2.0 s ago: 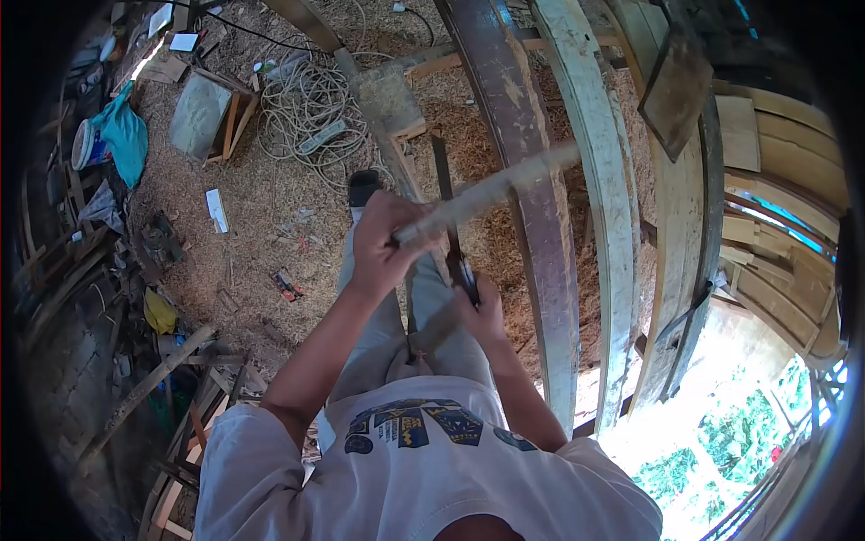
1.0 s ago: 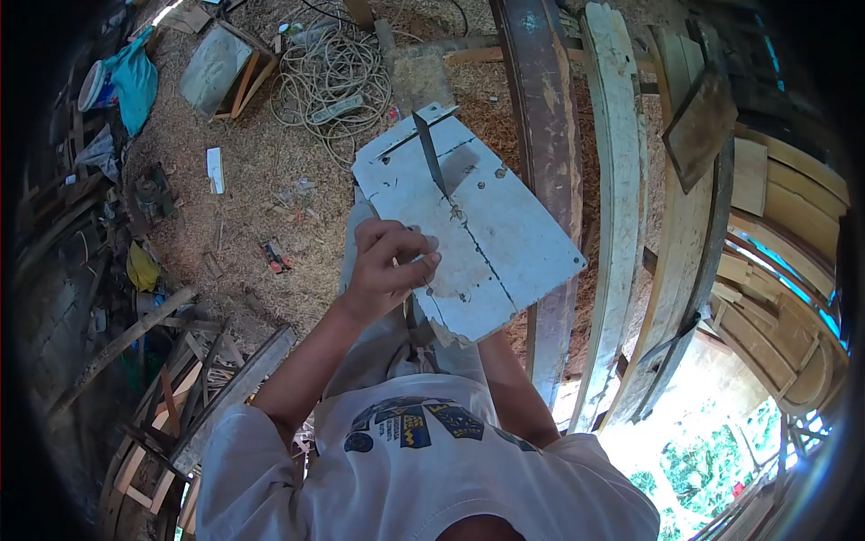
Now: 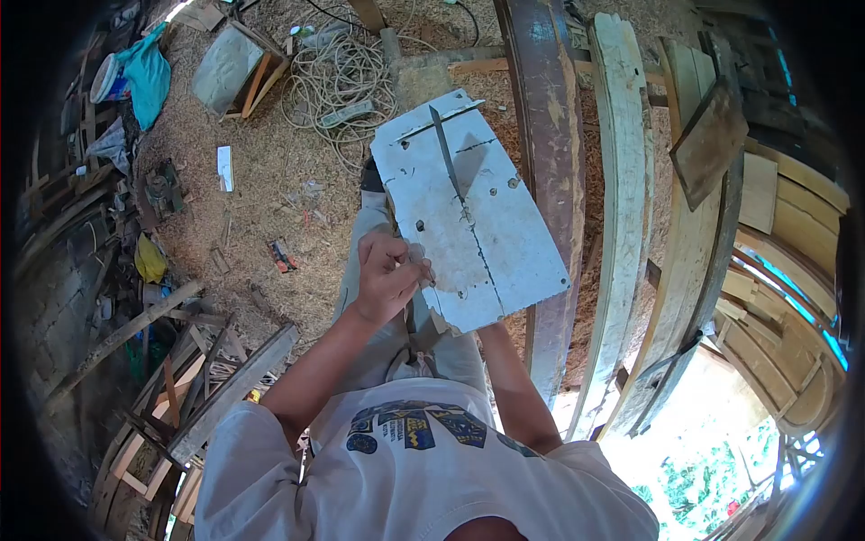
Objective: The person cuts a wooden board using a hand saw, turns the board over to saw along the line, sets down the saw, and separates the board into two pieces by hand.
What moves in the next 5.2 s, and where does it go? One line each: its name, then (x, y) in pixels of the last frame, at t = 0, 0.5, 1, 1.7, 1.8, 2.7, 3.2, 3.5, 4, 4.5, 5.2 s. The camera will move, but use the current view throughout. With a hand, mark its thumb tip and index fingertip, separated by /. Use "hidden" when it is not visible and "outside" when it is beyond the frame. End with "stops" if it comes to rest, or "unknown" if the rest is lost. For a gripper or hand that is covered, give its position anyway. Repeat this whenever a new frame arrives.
wooden board with one white side: (469, 216) (484, 215) (489, 213) (489, 220) (490, 220) (502, 226) (479, 194) (471, 213) (456, 232) (462, 215) (465, 212)
hand saw with dark handle: (451, 169) (464, 170) (470, 163) (470, 168) (471, 168) (482, 176) (476, 264) (462, 273) (448, 282) (464, 261) (461, 264)
left hand: (425, 263)/(418, 273) (437, 256)/(432, 262) (440, 246)/(436, 252) (436, 249)/(436, 252) (437, 250)/(436, 253) (439, 229)/(444, 220) (444, 143)/(445, 141) (441, 169)/(440, 164) (425, 194)/(423, 192) (435, 166)/(412, 146) (454, 161)/(413, 160)
right hand: (477, 258)/(480, 249) (481, 257)/(484, 248) (482, 256)/(485, 246) (483, 267)/(488, 256) (484, 268)/(489, 257) (475, 283)/(476, 283) (462, 299)/(466, 296) (445, 298)/(453, 300) (432, 310)/(442, 316) (452, 280)/(457, 288) (455, 277)/(455, 295)

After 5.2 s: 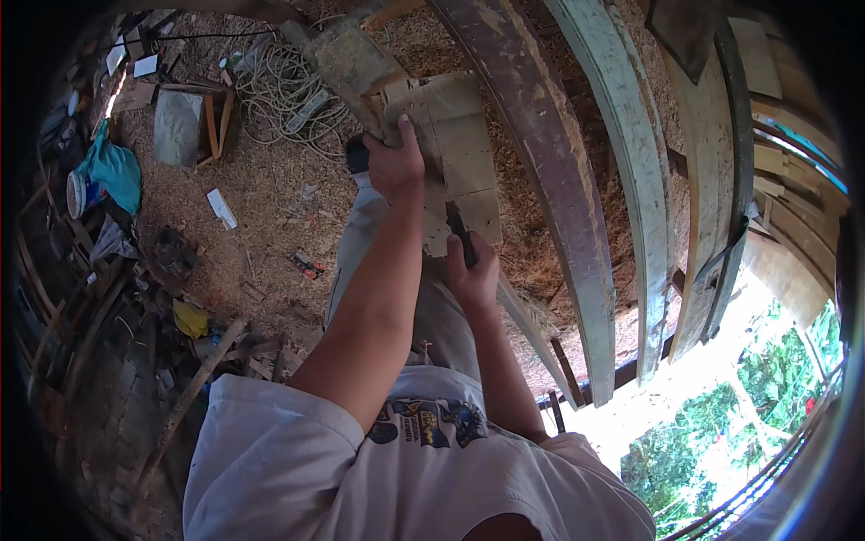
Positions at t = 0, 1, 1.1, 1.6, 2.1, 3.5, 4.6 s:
right hand: (452, 232)/(460, 251) (456, 262)/(463, 281) (453, 262)/(462, 282) (452, 252)/(455, 270) (450, 258)/(454, 277) (444, 250)/(449, 266) (445, 240)/(451, 261)

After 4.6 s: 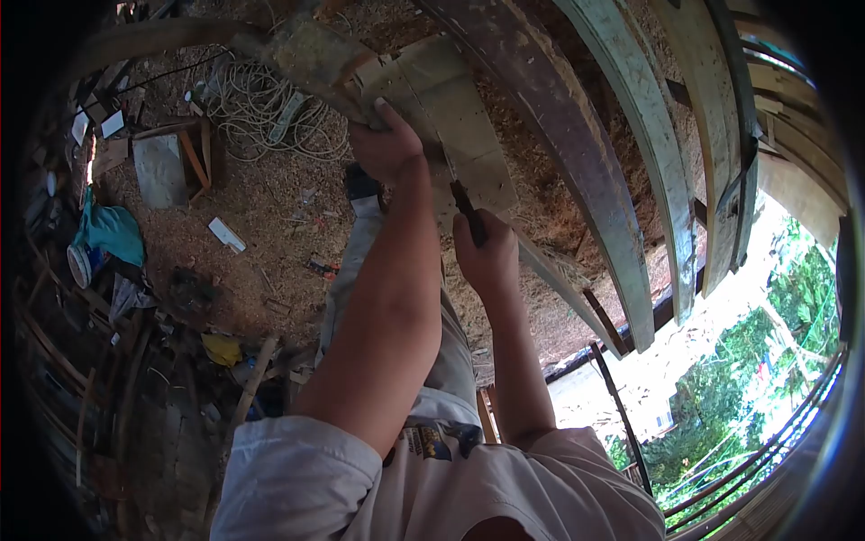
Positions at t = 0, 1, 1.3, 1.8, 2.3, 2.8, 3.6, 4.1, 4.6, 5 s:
wooden board with one white side: (438, 130) (435, 125) (444, 133) (443, 134) (445, 133) (434, 134) (436, 139) (414, 138) (408, 110) (403, 103)
hand saw with dark handle: (454, 181) (450, 172) (491, 266) (518, 203) (551, 178) (551, 198) (587, 233) (625, 172) (575, 107) (524, 103)
left hand: (381, 97)/(359, 116) (380, 97)/(359, 118) (381, 97)/(359, 119) (383, 95)/(351, 116) (383, 93)/(352, 111) (389, 110)/(362, 120) (379, 149)/(383, 147) (377, 175)/(384, 160) (396, 151)/(398, 143) (359, 149)/(348, 169)
right hand: (458, 215)/(469, 236) (449, 194)/(460, 209) (496, 307)/(508, 327) (508, 257)/(523, 263) (492, 194)/(514, 202) (489, 190)/(521, 196) (520, 216)/(544, 225) (551, 178)/(579, 178) (503, 149)/(522, 132) (477, 165)/(491, 142)

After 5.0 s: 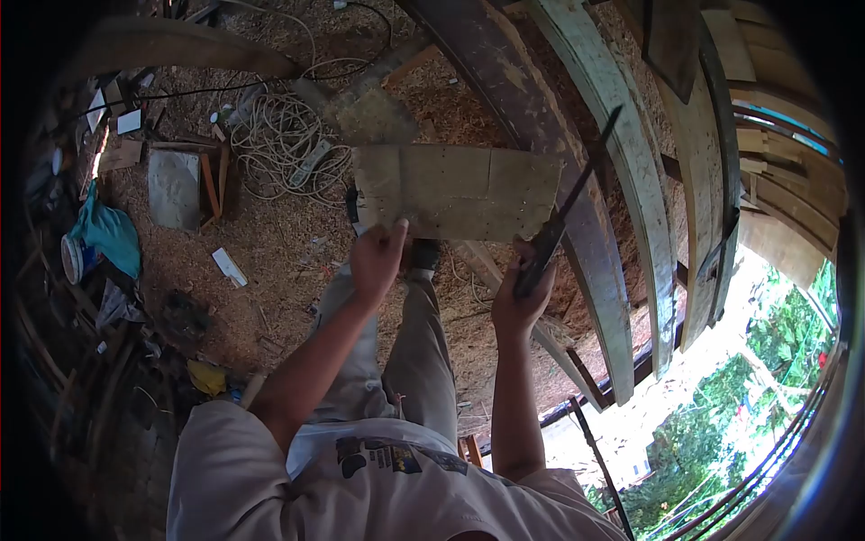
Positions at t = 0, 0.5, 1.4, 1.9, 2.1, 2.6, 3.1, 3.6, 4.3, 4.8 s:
wooden board with one white side: (457, 193) (451, 191) (424, 209) (417, 203) (422, 199) (420, 190) (415, 184) stops
hand saw with dark handle: (562, 214) (525, 224) (480, 235) (476, 229) (484, 225) (478, 209) (474, 202) (461, 210) (454, 197) (437, 244)
left hand: (407, 225)/(393, 241) (454, 148)/(440, 147) (431, 162)/(417, 160) (429, 154)/(416, 149) (442, 149)/(428, 143) (443, 142)/(430, 133) (440, 134)/(433, 125) (433, 115)/(423, 94) (435, 122)/(422, 120) (437, 120)/(421, 116)
right hand: (518, 261)/(531, 243) (494, 283)/(502, 282) (488, 288)/(494, 290) (485, 279)/(489, 275) (495, 274)/(495, 272) (484, 253)/(478, 266) (475, 246)/(469, 257) (466, 247)/(459, 264) (451, 225)/(443, 240) (427, 275)/(422, 293)

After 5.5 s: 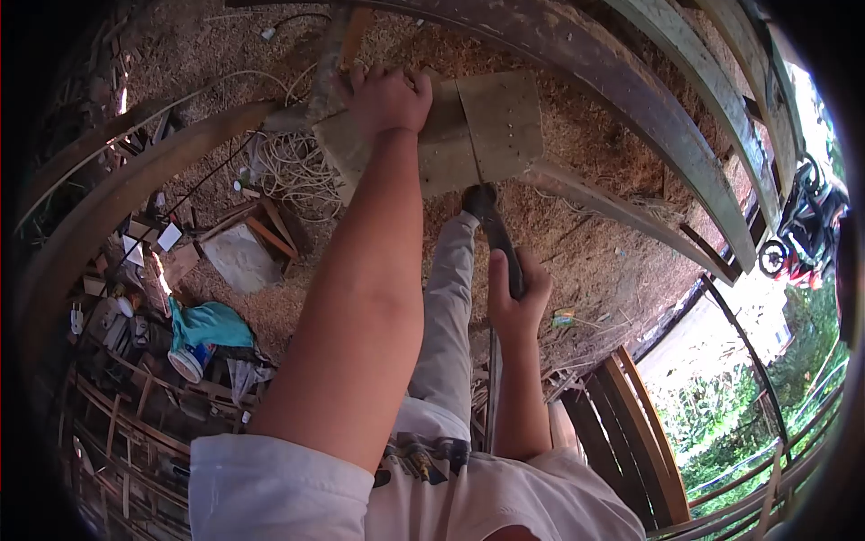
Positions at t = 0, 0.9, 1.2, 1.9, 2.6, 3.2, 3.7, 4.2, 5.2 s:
hand saw with dark handle: (484, 192) (471, 137) (473, 141) (473, 136) (472, 137) (498, 198) (479, 161) (482, 169) (479, 150)
left hand: (411, 73)/(395, 75) (410, 72)/(397, 78) (411, 67)/(395, 69) (414, 68)/(396, 61) (411, 71)/(389, 49) (412, 68)/(388, 48) (409, 73)/(390, 57) (412, 67)/(387, 54) (419, 76)/(395, 57)
right hand: (496, 248)/(505, 273) (471, 165)/(476, 185) (475, 164)/(479, 188) (476, 161)/(477, 178) (477, 170)/(479, 187) (509, 239)/(527, 263) (474, 189)/(483, 215) (488, 200)/(489, 215) (481, 167)/(491, 191)

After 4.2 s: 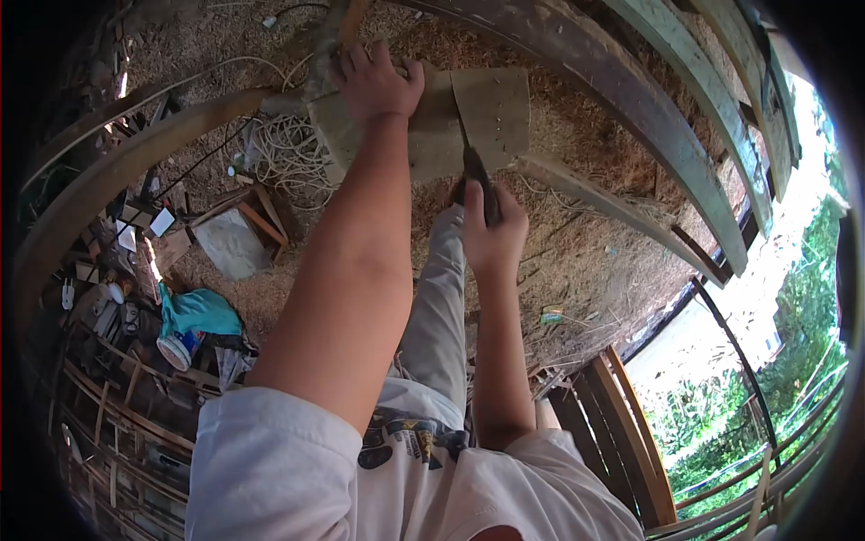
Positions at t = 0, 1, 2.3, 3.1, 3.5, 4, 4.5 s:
hand saw with dark handle: (469, 151) (466, 133) (466, 147) (463, 143) (458, 149) (467, 124) (469, 120)
left hand: (406, 55)/(383, 41) (412, 63)/(390, 45) (407, 63)/(387, 45) (405, 61)/(389, 53) stops
right hand: (473, 180)/(475, 197) (467, 148)/(477, 173) (472, 173)/(486, 200) (460, 172)/(471, 192) (448, 188)/(463, 209) (465, 146)/(474, 171) (467, 137)/(474, 164)

